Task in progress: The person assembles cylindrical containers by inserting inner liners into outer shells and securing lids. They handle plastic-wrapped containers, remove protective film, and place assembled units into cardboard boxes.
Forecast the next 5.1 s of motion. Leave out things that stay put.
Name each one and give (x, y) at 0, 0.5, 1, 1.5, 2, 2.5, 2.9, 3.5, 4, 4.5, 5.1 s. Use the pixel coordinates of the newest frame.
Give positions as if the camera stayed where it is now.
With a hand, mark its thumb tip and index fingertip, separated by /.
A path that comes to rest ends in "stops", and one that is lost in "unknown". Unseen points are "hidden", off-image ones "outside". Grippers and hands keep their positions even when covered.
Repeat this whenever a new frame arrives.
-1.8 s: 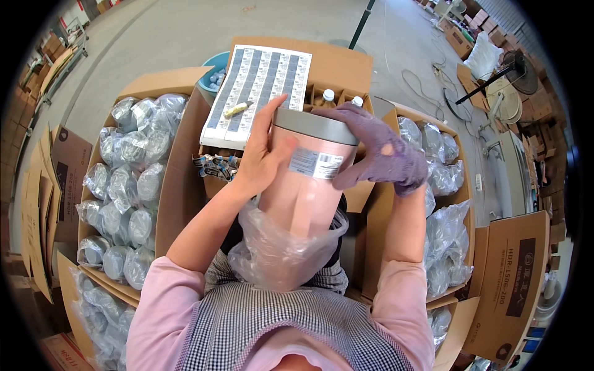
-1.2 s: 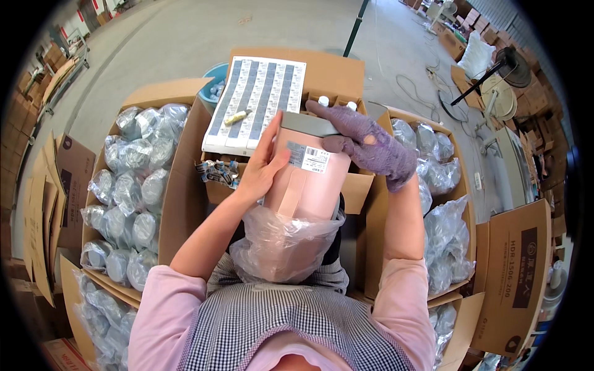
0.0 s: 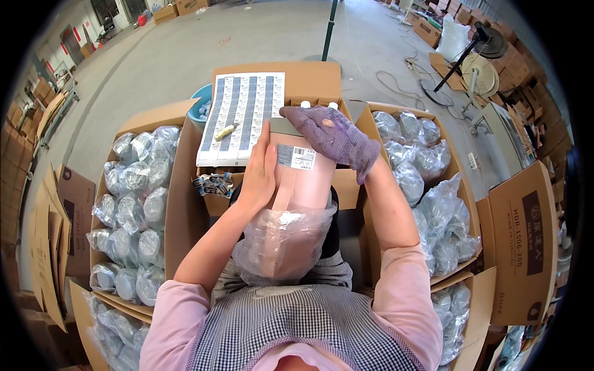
pink thermos shell: (294, 193) (288, 221) (292, 179) (287, 161) stops
grey round screw cap: (297, 127) (297, 151) (293, 124) (293, 106) (281, 97) (292, 107) (256, 127) (292, 129) (287, 112) (281, 90) (266, 94)
silver glass liner: hidden hidden (316, 109) hidden hidden hidden (307, 132) (297, 77) (300, 84) (291, 124) (293, 137)
clear plastic bag of pink thermos: (282, 246) (281, 269) (297, 209) hidden hidden hidden hidden hidden (277, 187) stops
left hand: (275, 147)/(266, 124) (261, 185)/(268, 171) (250, 123)/(265, 113) (250, 113)/(274, 97) (281, 127)/(275, 107) (292, 127)/(287, 104) (249, 132)/(233, 118) (270, 87)/(293, 107) (259, 91)/(281, 95) (259, 97)/(276, 102) (262, 114)/(265, 107)
right hand: (302, 131)/(284, 110) (337, 108)/(314, 137) (318, 115)/(308, 91) (328, 90)/(307, 74) (278, 115)/(281, 88) (280, 119)/(285, 99) (303, 134)/(309, 118) (295, 89)/(288, 59) (326, 46)/(323, 31) (308, 122)/(291, 105) (298, 130)/(281, 127)

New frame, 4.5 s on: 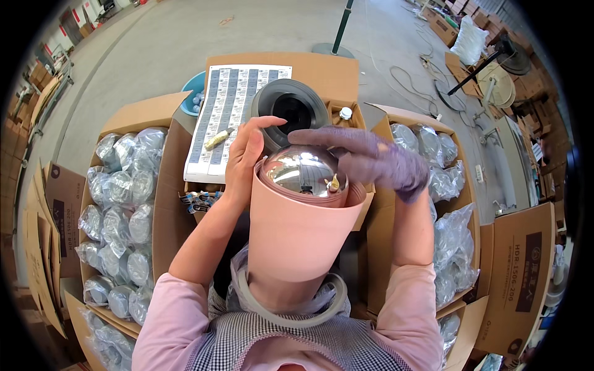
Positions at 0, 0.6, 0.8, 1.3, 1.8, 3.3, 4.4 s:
pink thermos shell: (297, 237) (297, 237) (297, 237) (297, 237) (297, 237) (306, 284) (299, 248)
grey round screw cap: (289, 111) (267, 115) (263, 115) (261, 109) (265, 111) (329, 186) (308, 176)
silver glass liner: (302, 174) (302, 189) (298, 194) (298, 206) (300, 215) hidden hidden
clear plastic bag of pink thermos: (283, 301) (283, 301) (283, 301) (283, 301) (283, 301) hidden (299, 320)
left hand: (256, 126)/(280, 126) (261, 143)/(266, 134) (257, 146)/(246, 120) (244, 141)/(225, 104) (192, 118)/(225, 95) (360, 220)/(365, 188) (281, 187)/(310, 147)
right hand: (327, 182)/(302, 140) (311, 186)/(286, 168) (302, 194)/(283, 172) (296, 203)/(294, 184) (313, 225)/(269, 197) (343, 149)/(302, 153) (342, 159)/(333, 123)

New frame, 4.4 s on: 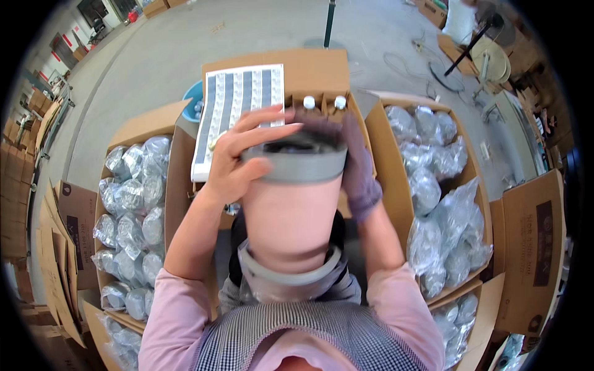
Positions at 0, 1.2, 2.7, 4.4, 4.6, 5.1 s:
pink thermos shell: (291, 223) (275, 221) (307, 257) (402, 205) (398, 204) (371, 195)
grey round screw cap: (293, 156) (268, 165) (338, 182) (430, 226) (428, 216) (398, 217)
clear plastic bag of pink thermos: (290, 286) (281, 287) (274, 298) (418, 227) (417, 223) (387, 213)
left hand: (264, 165)/(294, 131) (226, 154)/(251, 163) (250, 274)/(248, 238) (351, 200)/(355, 188) (349, 197)/(353, 185) (321, 184)/(324, 167)
right hand: (323, 137)/(312, 106) (286, 175)/(269, 156) (341, 173)/(343, 168) (463, 329)/(464, 321) (446, 323)/(443, 322) (444, 327)/(450, 326)

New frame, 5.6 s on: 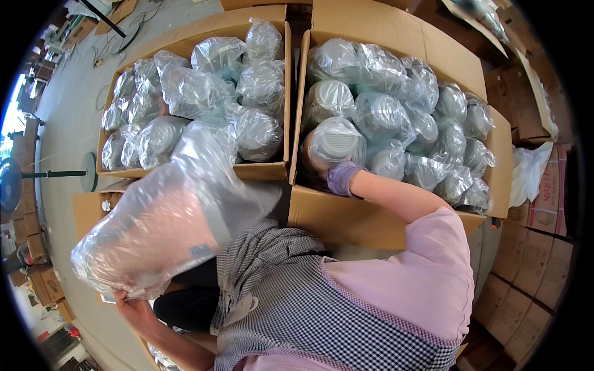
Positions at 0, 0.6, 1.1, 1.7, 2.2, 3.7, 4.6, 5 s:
pink thermos shell: (153, 239) (171, 258) (159, 256) (145, 243) (266, 68) (328, 111) (331, 87) (332, 76)
grey round screw cap: (218, 211) (242, 241) (242, 239) (231, 222) (352, 128) hidden hidden hidden
clear plastic bag of pink thermos: (172, 227) (184, 252) (172, 251) (154, 241) (267, 70) (328, 111) (331, 87) (332, 76)
mint green thermos: (329, 102) (329, 102) (329, 105) (337, 113) (413, 41) (438, 96) (271, 117) (155, 260)
clear plastic bag of green thermos: (329, 102) (329, 102) (329, 105) (337, 113) (413, 41) (447, 102) (279, 121) (149, 253)
plastic-wrapped pink thermos: (331, 148) (326, 160) stops
left hand: (123, 289)/(115, 274) (134, 298)/(126, 278) (125, 305)/(116, 285) (111, 301)/(100, 282) (207, 80)/(198, 77) (351, 161)/(348, 148) (176, 148)/(203, 119) (130, 241)/(133, 226)
right hand: (338, 187)/(331, 181) (358, 190)/(346, 182) (353, 102)/(345, 94) (356, 104)/(352, 104) (435, 84)/(435, 73) (422, 133)/(430, 129) (243, 198)/(240, 179) (309, 113)/(309, 100)

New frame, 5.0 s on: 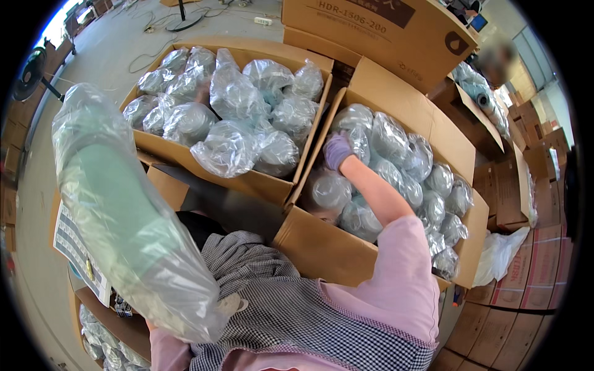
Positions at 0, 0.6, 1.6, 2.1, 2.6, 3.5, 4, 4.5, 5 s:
pink thermos shell: (353, 132) (353, 146) hidden hidden hidden hidden hidden hidden hidden
clear plastic bag of pink thermos: (353, 132) (353, 146) hidden hidden hidden hidden hidden hidden hidden
mint green thermos: (135, 223) (120, 242) (127, 261) (110, 276) (105, 283) (91, 285) (100, 286) stops
clear plastic bag of green thermos: (132, 213) (111, 233) (138, 253) (132, 273) (151, 282) (107, 311) (122, 312) stops
small yellow-handled knife: (90, 269) (90, 269) (90, 269) (90, 269) (90, 269) (94, 261) (96, 286) (95, 284) (88, 288)
black oval brand sticker: hidden (73, 204) (82, 238) (91, 260) (89, 264) (90, 276) (90, 270) stops
left hand: (124, 189)/(130, 179) (96, 237)/(90, 233) (115, 268)/(107, 259) (184, 318)/(172, 308) (189, 305)/(182, 306) (93, 255)/(90, 258) (92, 288)/(92, 291) (91, 284)/(91, 287) (96, 291)/(92, 299)
right hand: (323, 155)/(326, 145) (331, 169)/(328, 165) (73, 226)/(75, 211) (72, 257)/(69, 231) (64, 255)/(65, 238) (68, 246)/(64, 240) stops

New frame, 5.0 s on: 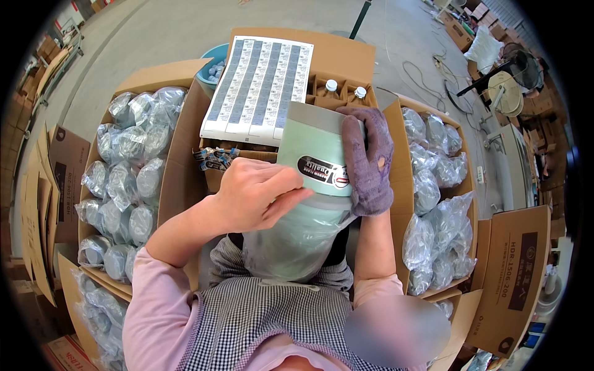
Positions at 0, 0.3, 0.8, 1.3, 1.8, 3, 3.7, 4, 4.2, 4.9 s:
mint green thermos: (306, 190) (308, 191) (310, 192) (311, 191) (309, 192) (316, 194) (321, 195) (320, 198) (322, 198) (316, 202)
clear plastic bag of green thermos: (293, 243) (292, 240) (297, 242) (301, 249) (287, 235) (302, 249) (307, 240) (307, 242) (308, 243) (305, 253)
small yellow-handled knife: (271, 150) (267, 145) (286, 174) (315, 229) (186, 164) (278, 235) (317, 163) (341, 167) (338, 166) hidden
black oval brand sticker: (323, 172) (324, 172) (326, 170) (340, 184) (237, 155) hidden hidden hidden hidden hidden
left hand: (302, 189)/(288, 186) (286, 165)/(273, 149) (302, 166)/(293, 160) (303, 203)/(318, 192) (217, 152)/(213, 154) (292, 223)/(285, 193) (313, 150)/(305, 146) (327, 157)/(313, 151) (330, 158)/(314, 153) (323, 176)/(314, 176)
right hand: (345, 126)/(345, 118) (345, 130)/(345, 116) (341, 129)/(346, 116) (342, 130)/(345, 117) (362, 130)/(360, 119) (432, 116)/(405, 99) (346, 142)/(347, 109) (333, 178)/(357, 94) (327, 181)/(359, 98) (323, 189)/(341, 107)

